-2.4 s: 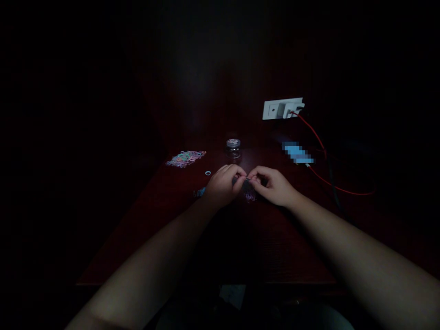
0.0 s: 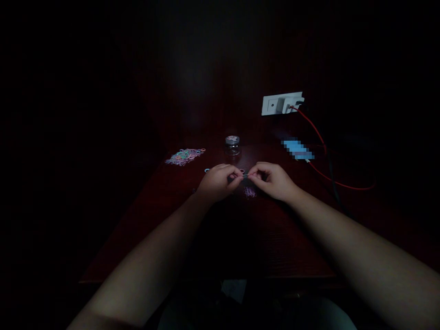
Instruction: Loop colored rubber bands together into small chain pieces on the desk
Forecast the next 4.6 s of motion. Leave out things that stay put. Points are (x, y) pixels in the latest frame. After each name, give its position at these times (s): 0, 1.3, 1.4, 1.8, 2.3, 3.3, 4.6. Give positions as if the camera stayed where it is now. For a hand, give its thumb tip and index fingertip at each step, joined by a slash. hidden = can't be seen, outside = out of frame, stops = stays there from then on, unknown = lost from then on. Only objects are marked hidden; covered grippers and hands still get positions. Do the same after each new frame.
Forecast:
small yellow rubber band: (245, 177) (246, 175) (245, 175) (246, 175) (246, 176) (246, 176) (227, 184)
left hand: (241, 178)/(241, 178) (241, 179)/(242, 179) (241, 179)/(242, 179) (241, 178)/(241, 177) (241, 179)/(242, 177) (241, 179)/(242, 179) (222, 184)/(224, 186)

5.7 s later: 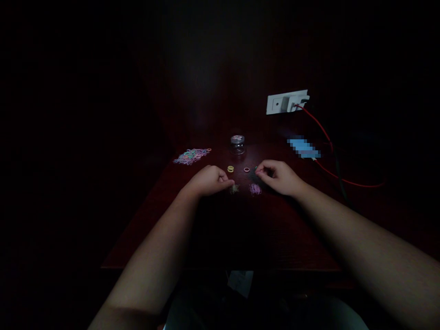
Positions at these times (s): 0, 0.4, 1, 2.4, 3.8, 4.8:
small orange-pink rubber band: hidden hidden hidden (202, 163) (246, 178) (247, 178)
left hand: (233, 184)/(226, 187) (226, 187)/(229, 185) (208, 167)/(210, 167) (200, 163)/(199, 162) (245, 179)/(242, 177) (242, 179)/(242, 176)

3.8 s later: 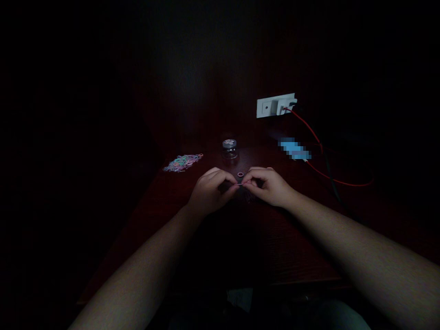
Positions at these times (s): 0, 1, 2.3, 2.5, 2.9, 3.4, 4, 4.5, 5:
small orange-pink rubber band: (240, 185) (241, 185) (240, 185) (240, 185) (240, 186) (240, 187) (240, 185) (240, 184) (259, 168)
right hand: (245, 184)/(243, 186) (246, 186)/(244, 185) (246, 184)/(246, 186) (246, 185)/(245, 184) (245, 189)/(241, 186) (245, 189)/(242, 189) (245, 186)/(244, 187) (245, 186)/(244, 187) (265, 168)/(263, 170)

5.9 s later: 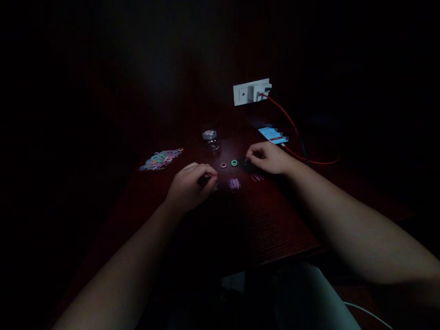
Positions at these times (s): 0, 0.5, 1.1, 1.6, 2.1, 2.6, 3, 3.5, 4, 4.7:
small orange-pink rubber band: (245, 163) (242, 173) (257, 172) (256, 176) hidden hidden hidden hidden hidden hidden
left hand: (214, 178)/(216, 177) (220, 188)/(226, 186) (218, 189)/(223, 184) (218, 188)/(222, 184) (218, 188)/(221, 185) (218, 188)/(222, 185) (217, 187)/(221, 185) (181, 174)/(179, 173) (179, 171)/(168, 169) (170, 172)/(170, 171)
right hand: (249, 160)/(248, 163) (243, 169)/(242, 173) (258, 170)/(261, 172) (259, 173)/(259, 174) (256, 169)/(254, 169) (250, 179)/(249, 171) (255, 176)/(253, 175) (249, 162)/(249, 164) (242, 162)/(244, 166) (245, 155)/(243, 160)

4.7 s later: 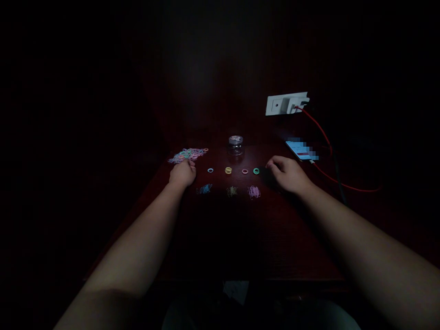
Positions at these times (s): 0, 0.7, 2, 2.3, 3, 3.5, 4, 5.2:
small green rubber band: hidden (195, 171) (246, 181) (245, 182) (244, 183) (244, 183) (245, 184) (242, 177)
left hand: (194, 168)/(194, 167) (192, 170)/(193, 172) (243, 182)/(241, 180) (246, 187)/(245, 180) (243, 184)/(241, 185) (243, 187)/(242, 185) (242, 186)/(242, 185) (231, 176)/(230, 177)
right hand: (270, 164)/(267, 169) (269, 164)/(266, 169) (250, 183)/(250, 184) (250, 183)/(250, 184) (248, 186)/(247, 186) (247, 185)/(247, 186) (247, 186)/(249, 188) (253, 181)/(254, 184)

